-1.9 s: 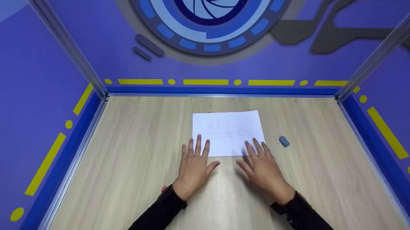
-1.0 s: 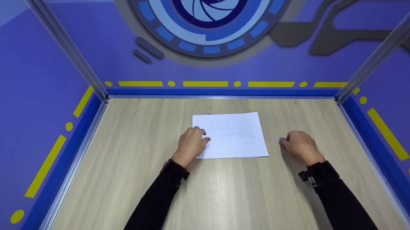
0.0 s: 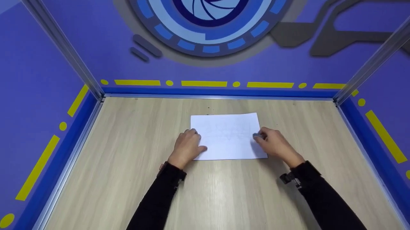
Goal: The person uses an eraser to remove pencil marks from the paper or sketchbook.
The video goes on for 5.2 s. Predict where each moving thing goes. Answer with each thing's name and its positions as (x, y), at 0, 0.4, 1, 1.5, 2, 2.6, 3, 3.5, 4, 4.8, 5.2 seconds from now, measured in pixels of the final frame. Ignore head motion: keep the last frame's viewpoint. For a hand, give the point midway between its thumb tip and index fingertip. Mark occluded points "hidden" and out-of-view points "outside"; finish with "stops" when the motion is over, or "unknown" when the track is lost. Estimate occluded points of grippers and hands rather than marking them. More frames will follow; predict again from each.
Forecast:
small blue-gray eraser: (257, 135) (230, 131) (205, 124) (221, 123) (236, 123) (241, 122) hidden hidden hidden hidden (230, 122)
right hand: (258, 139) (231, 136) (209, 130) (209, 130) (238, 130) (243, 128) (212, 128) (226, 130) (253, 131) (209, 129) (232, 128)

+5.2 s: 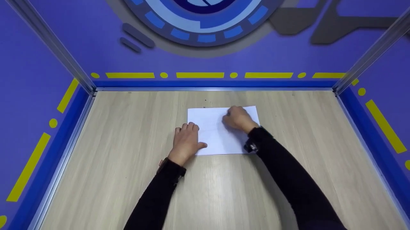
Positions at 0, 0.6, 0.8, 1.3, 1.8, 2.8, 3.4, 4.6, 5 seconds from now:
small blue-gray eraser: (228, 114) (250, 114) (238, 113) hidden hidden (232, 113) hidden (251, 113) (222, 113)
right hand: (229, 121) (251, 119) (239, 121) (206, 122) (223, 123) (232, 120) (218, 119) (250, 118) (223, 120)

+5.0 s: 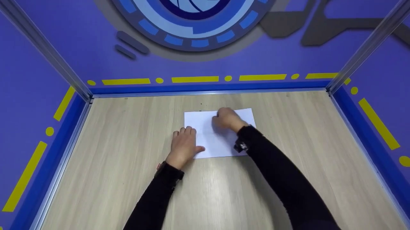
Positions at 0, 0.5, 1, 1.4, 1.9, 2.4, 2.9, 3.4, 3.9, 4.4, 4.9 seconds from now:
small blue-gray eraser: (217, 116) (217, 114) (254, 113) (253, 115) (226, 115) (206, 117) (234, 113) (254, 114) (252, 114) (247, 113) (242, 112)
right hand: (219, 123) (218, 121) (254, 122) (254, 122) (228, 121) (209, 124) (234, 120) (255, 122) (253, 121) (224, 121) (244, 121)

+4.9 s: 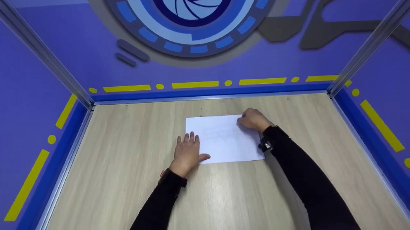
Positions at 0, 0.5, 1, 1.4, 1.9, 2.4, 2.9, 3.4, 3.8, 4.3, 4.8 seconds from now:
small blue-gray eraser: (243, 116) (254, 117) (244, 120) (209, 121) (209, 122) (240, 121) (234, 121) (203, 126) (214, 125) (256, 125) (255, 125)
right hand: (245, 125) (257, 125) (243, 126) (211, 129) (210, 129) (241, 130) (235, 130) (207, 132) (216, 132) (255, 131) (257, 133)

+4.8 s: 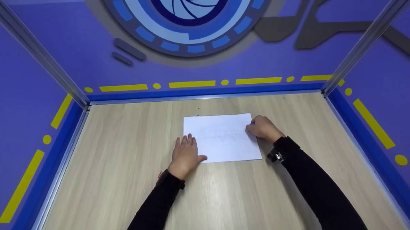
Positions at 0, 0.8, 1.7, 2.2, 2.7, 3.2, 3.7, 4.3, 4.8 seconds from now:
small blue-gray eraser: (252, 124) hidden (248, 126) (256, 127) (215, 128) (203, 128) (249, 126) (254, 125) (246, 123)
right hand: (253, 131) (204, 133) (249, 134) (258, 133) (216, 136) (206, 135) (250, 133) (255, 133) (248, 130)

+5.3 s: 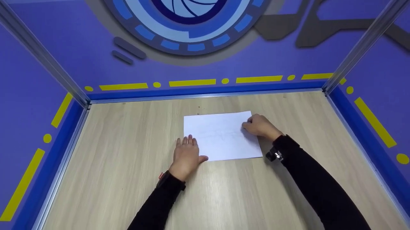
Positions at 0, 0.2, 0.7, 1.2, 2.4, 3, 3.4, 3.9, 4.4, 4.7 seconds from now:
small blue-gray eraser: (249, 122) (232, 124) (231, 125) (231, 125) (240, 126) (198, 129) (223, 128) (256, 129) (239, 129) (212, 130)
right hand: (249, 129) (234, 132) (200, 136) (232, 133) (241, 134) (200, 137) (226, 137) (259, 135) (240, 136) (214, 138)

